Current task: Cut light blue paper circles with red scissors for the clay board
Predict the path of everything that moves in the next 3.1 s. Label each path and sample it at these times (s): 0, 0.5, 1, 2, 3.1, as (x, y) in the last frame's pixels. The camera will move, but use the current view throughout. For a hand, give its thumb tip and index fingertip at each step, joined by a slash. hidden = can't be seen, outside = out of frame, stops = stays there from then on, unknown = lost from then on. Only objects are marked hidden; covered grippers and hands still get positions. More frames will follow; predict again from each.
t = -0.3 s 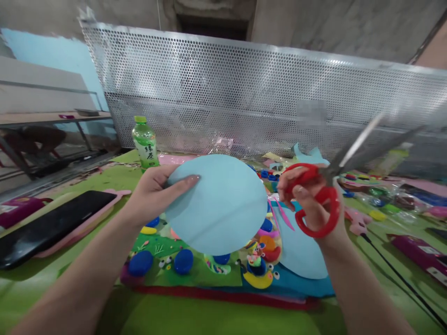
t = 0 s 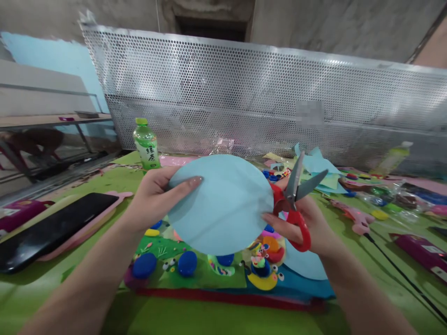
light blue paper circle: (220, 204) (234, 228) (225, 209) (225, 190) (227, 188)
red-handled scissors: (291, 201) (294, 191) (279, 192) (276, 188) (269, 195)
left hand: (199, 180)/(195, 190) (215, 206)/(193, 220) (209, 186)/(204, 195) (206, 195)/(206, 190) (209, 196)/(205, 196)
right hand: (264, 217)/(274, 209) (268, 202)/(278, 193) (256, 206)/(271, 191) (257, 194)/(271, 185) (257, 186)/(257, 187)

